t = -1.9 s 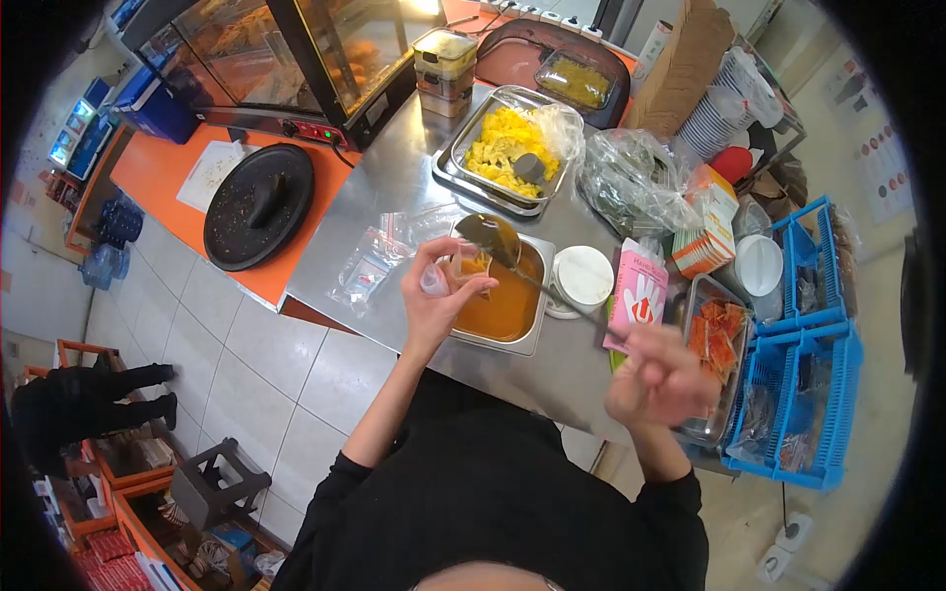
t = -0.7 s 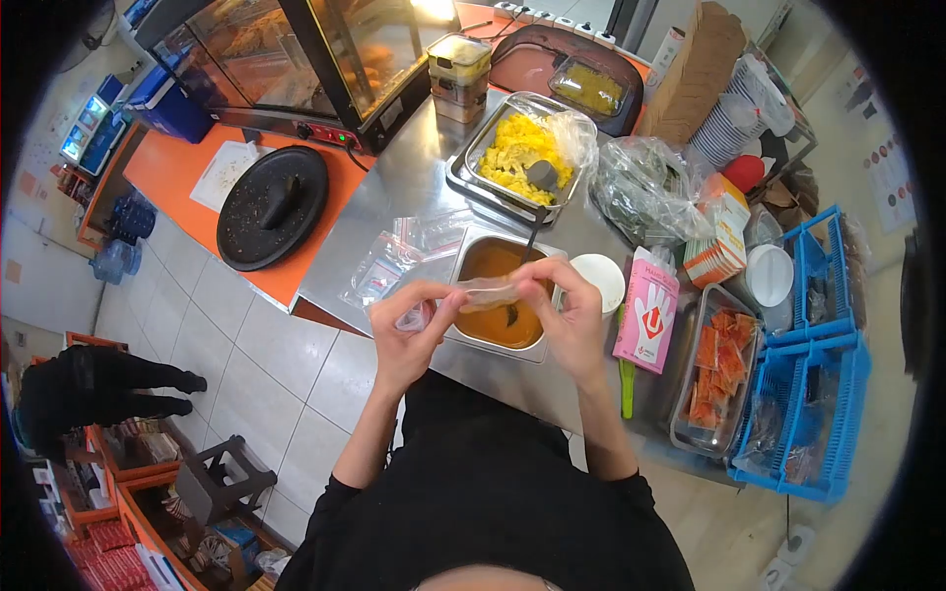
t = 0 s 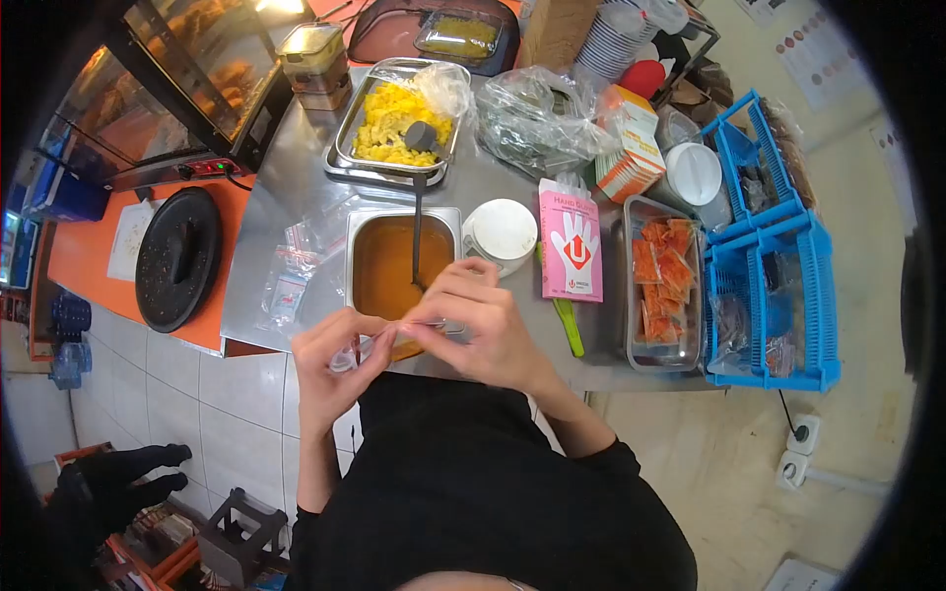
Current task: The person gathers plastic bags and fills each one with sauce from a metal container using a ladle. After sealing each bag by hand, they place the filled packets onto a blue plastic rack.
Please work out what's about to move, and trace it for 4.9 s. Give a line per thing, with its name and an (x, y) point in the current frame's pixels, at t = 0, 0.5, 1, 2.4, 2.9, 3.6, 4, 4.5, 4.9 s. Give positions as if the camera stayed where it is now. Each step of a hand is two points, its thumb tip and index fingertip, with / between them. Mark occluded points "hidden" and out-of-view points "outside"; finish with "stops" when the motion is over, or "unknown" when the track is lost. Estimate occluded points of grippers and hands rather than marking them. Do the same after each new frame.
bunch of empty zip bags: (346, 358) (383, 368) (363, 369) (312, 377) (316, 351) (313, 358) (280, 332) (280, 324) (341, 384)
small clear zip bag: (402, 338) (518, 319) (482, 278) stops
small clear zip bag: hidden hidden hidden (323, 340) (326, 323) (355, 290) (361, 322) (354, 317) (375, 389)
left hand: (391, 333)/(385, 328) (367, 344)/(390, 313) (384, 348)/(367, 340) (332, 338)/(332, 337) (331, 330)/(330, 335) (324, 323)/(331, 326) (305, 299)/(319, 313) (317, 313)/(308, 306) (385, 401)/(386, 371)
right hand: (416, 329)/(422, 323) (520, 303)/(520, 297) (397, 354)/(391, 325) (342, 343)/(336, 328) (342, 326)/(331, 310) (355, 295)/(353, 279) (414, 348)/(413, 336) (408, 351)/(398, 335) (399, 226)/(403, 205)

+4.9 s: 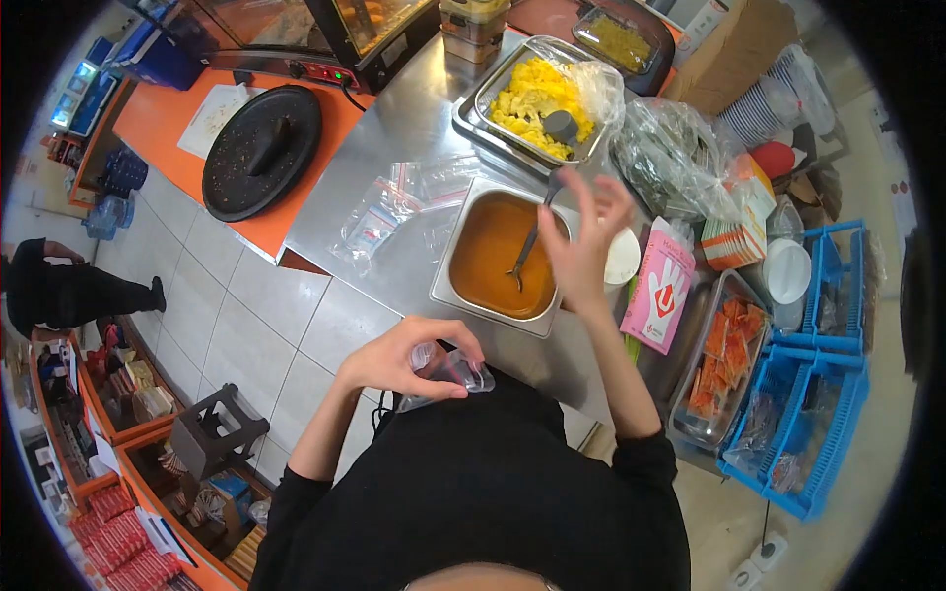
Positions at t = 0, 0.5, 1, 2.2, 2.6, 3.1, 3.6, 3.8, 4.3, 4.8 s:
black ladle: (532, 233) (527, 291) (528, 295) (580, 266) (597, 249) (607, 246) (597, 252) (609, 240) (630, 238) (638, 271)
bunch of empty zip bags: (424, 356) (431, 377) (414, 367) (402, 307) (406, 288) (414, 281) (417, 275) (430, 267) (443, 259) (441, 258)
small clear zip bag: (458, 374) (462, 385) (440, 375) (441, 306) (451, 287) (460, 277) (465, 270) (473, 266) (488, 269) (488, 263)
left hand: (465, 390)/(476, 359) (442, 415)/(482, 370) (419, 405)/(462, 344) (462, 333)/(438, 270) (475, 319)/(442, 247) (482, 308)/(452, 241) (482, 295)/(453, 237) (493, 283)/(465, 233) (513, 274)/(482, 226) (512, 277)/(481, 224)
right hand: (539, 217)/(551, 198) (552, 300)/(563, 294) (553, 309)/(559, 306) (651, 283)/(658, 273) (678, 275)/(685, 262) (695, 280)/(702, 263) (681, 281)/(686, 271) (700, 277)/(706, 265) (774, 303)/(791, 275) (774, 354)/(800, 334)

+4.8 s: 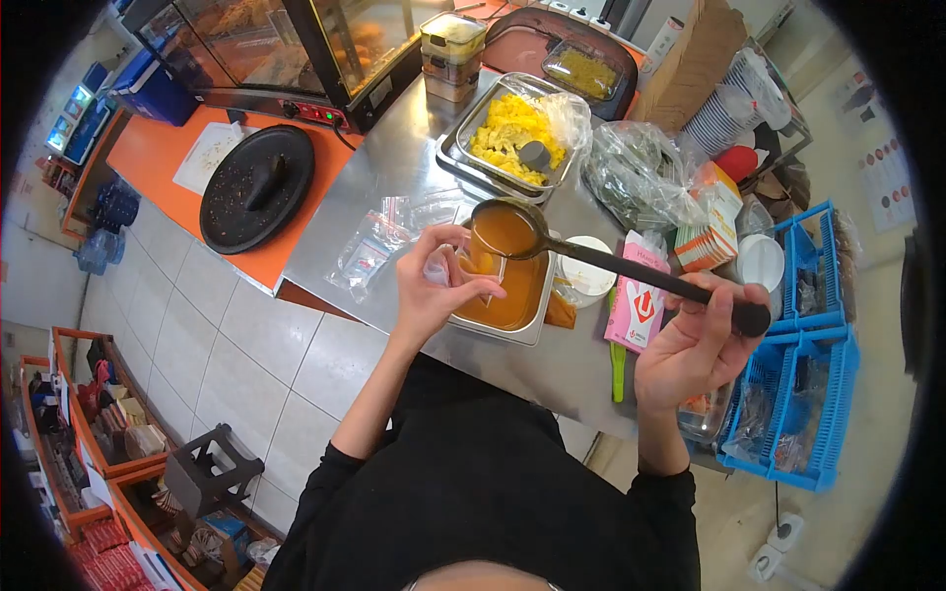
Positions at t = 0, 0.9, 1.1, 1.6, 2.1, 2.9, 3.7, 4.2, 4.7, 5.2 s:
black ladle: (606, 262) (574, 266) (555, 274) (488, 237) stops
bunch of empty zip bags: (436, 267) (434, 269) (417, 294) (437, 318) (433, 326) (467, 389) (459, 336) (428, 327) (402, 324) (422, 327)
small clear zip bag: (477, 266) (475, 266) (457, 283) (489, 315) (524, 327) (583, 337) (561, 300) stops
small clear zip bag: hidden hidden hidden hidden hidden hidden hidden (501, 275) (469, 271) (468, 307)
left hand: (499, 281)/(469, 237) (491, 281)/(465, 239) (471, 301)/(444, 266) (492, 322)/(460, 289) (480, 310)/(478, 306) (477, 366)/(497, 355) (472, 317)/(469, 305) (465, 311)/(456, 293) (451, 308)/(452, 304) (462, 313)/(459, 309)
right hand: (730, 298)/(752, 280) (667, 312)/(682, 300) (621, 297)/(625, 290) (506, 310)/(517, 296) (513, 315)/(521, 311) (596, 335)/(594, 334) (493, 320)/(490, 300) (489, 310)/(503, 290) (465, 320)/(473, 295) (474, 319)/(473, 298)

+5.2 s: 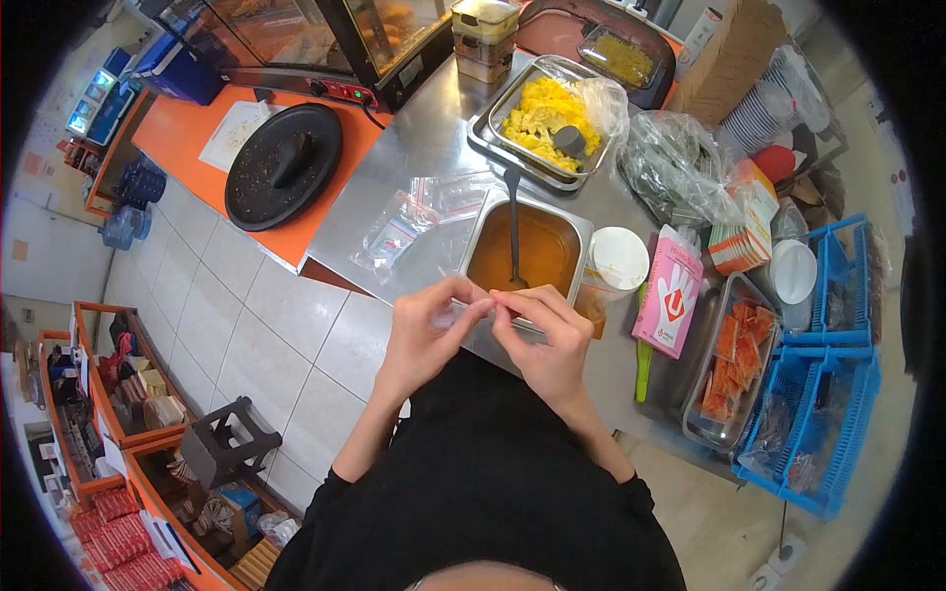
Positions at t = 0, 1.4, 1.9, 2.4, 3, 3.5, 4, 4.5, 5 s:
black ladle: (514, 229) (514, 229) (514, 229) (514, 229) (535, 250) (544, 299) (565, 294) (601, 251) (607, 251)
bunch of empty zip bags: (443, 316) hidden (435, 322) (452, 343) (433, 385) (414, 366) (410, 341) (435, 310) (444, 296)
small clear zip bag: (492, 297) (477, 277) (497, 272) (502, 340) (456, 385) (435, 354) (433, 337) (469, 301) (479, 288)
left hand: (486, 303)/(483, 298) (479, 295)/(467, 298) (471, 272)/(474, 289) (469, 355)/(478, 315) (432, 402)/(485, 376) (415, 355)/(466, 321) (434, 360)/(443, 294) (488, 336)/(470, 266) (503, 328)/(479, 255)
right hand: (498, 310)/(498, 288) (501, 274)/(507, 258) (522, 289)/(527, 271) (507, 344)/(499, 337) (534, 243)/(547, 230) (595, 299)/(602, 297) (622, 299)/(629, 294) (677, 269)/(683, 252) (687, 271)/(693, 253)

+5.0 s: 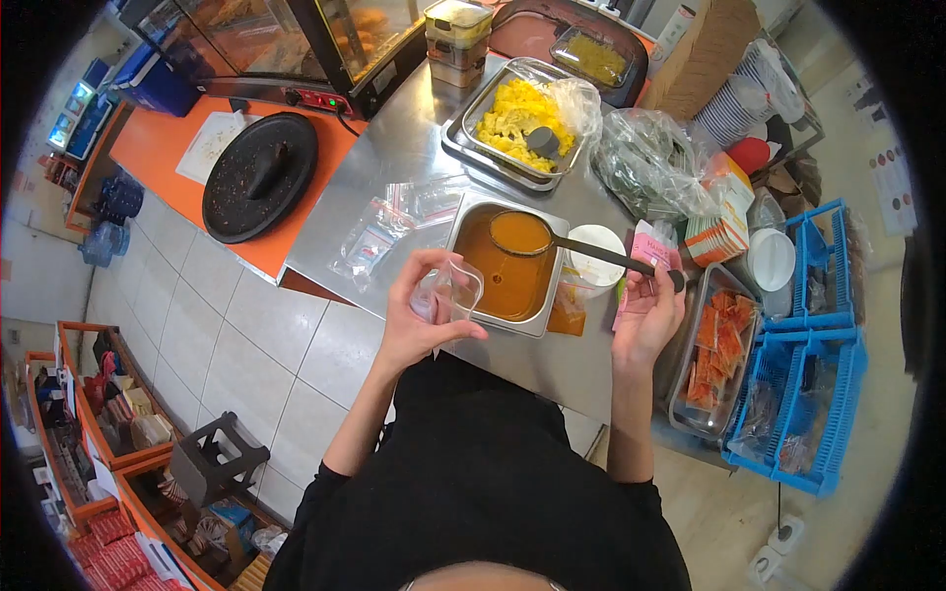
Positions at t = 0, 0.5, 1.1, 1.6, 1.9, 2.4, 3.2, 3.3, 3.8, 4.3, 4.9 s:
black ladle: (584, 248) (593, 246) (612, 235) (619, 254) (613, 277) (588, 281) (524, 245) stops
bunch of empty zip bags: (424, 300) (436, 278) (454, 260) (450, 258) (449, 258) (446, 258) (406, 295) (418, 306) (426, 322) (399, 368) (385, 393)
small clear zip bag: (458, 290) (466, 274) (486, 264) (484, 257) (484, 252) (479, 252) (462, 287) (472, 298) (500, 320) (546, 336) (573, 314)
left hand: (484, 329)/(457, 258) (493, 301)/(464, 241) (521, 281)/(483, 219) (501, 269)/(478, 218) (501, 268)/(478, 217) (504, 268)/(479, 217) (431, 268)/(448, 235) (446, 279)/(463, 253) (481, 303)/(484, 298) (522, 322)/(526, 319) (407, 376)/(404, 368)
right hand: (664, 264)/(670, 246) (675, 263)/(681, 246) (733, 260)/(749, 232) (739, 284)/(761, 254) (706, 342)/(759, 323) (669, 362)/(712, 357) (542, 263)/(572, 224) (516, 283)/(532, 249) (511, 306)/(518, 303) (570, 335)/(579, 331) (595, 296)/(600, 294)

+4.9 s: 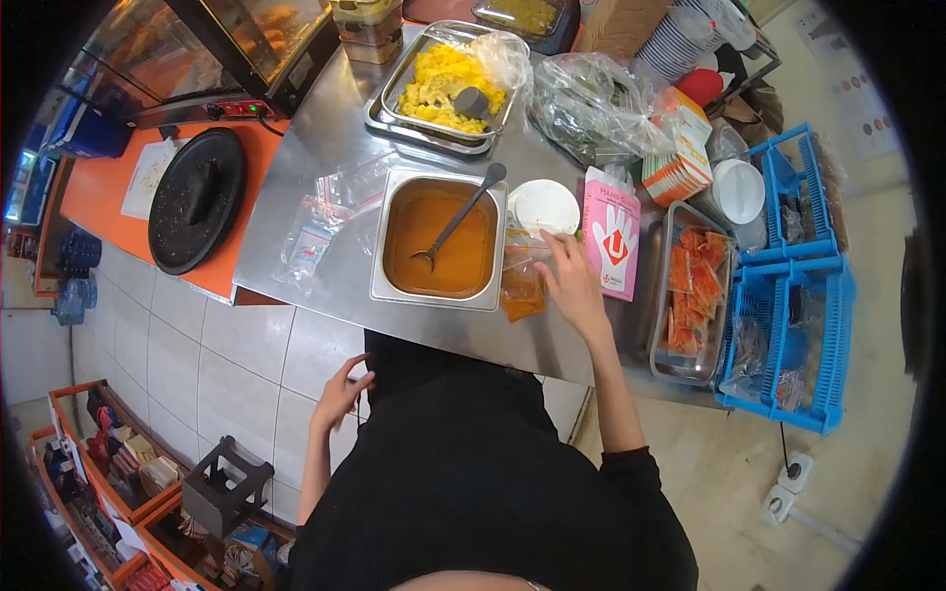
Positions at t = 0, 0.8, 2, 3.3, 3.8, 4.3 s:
bunch of empty zip bags: (352, 393) (338, 408) (333, 333) (351, 327) (353, 361) (380, 370)
small clear zip bag: hidden hidden (369, 262) (364, 257) (394, 340) (409, 368)
left hand: (369, 372)/(366, 364) (340, 370)/(344, 376) (367, 306)/(362, 295) (371, 296)/(369, 302) (380, 340)/(368, 306) (404, 401)/(434, 346)
right hand: (546, 257)/(551, 254) (525, 374)/(537, 387) (382, 308)/(374, 289) (394, 266)/(393, 247) (417, 353)/(403, 350) (479, 185)/(500, 172)

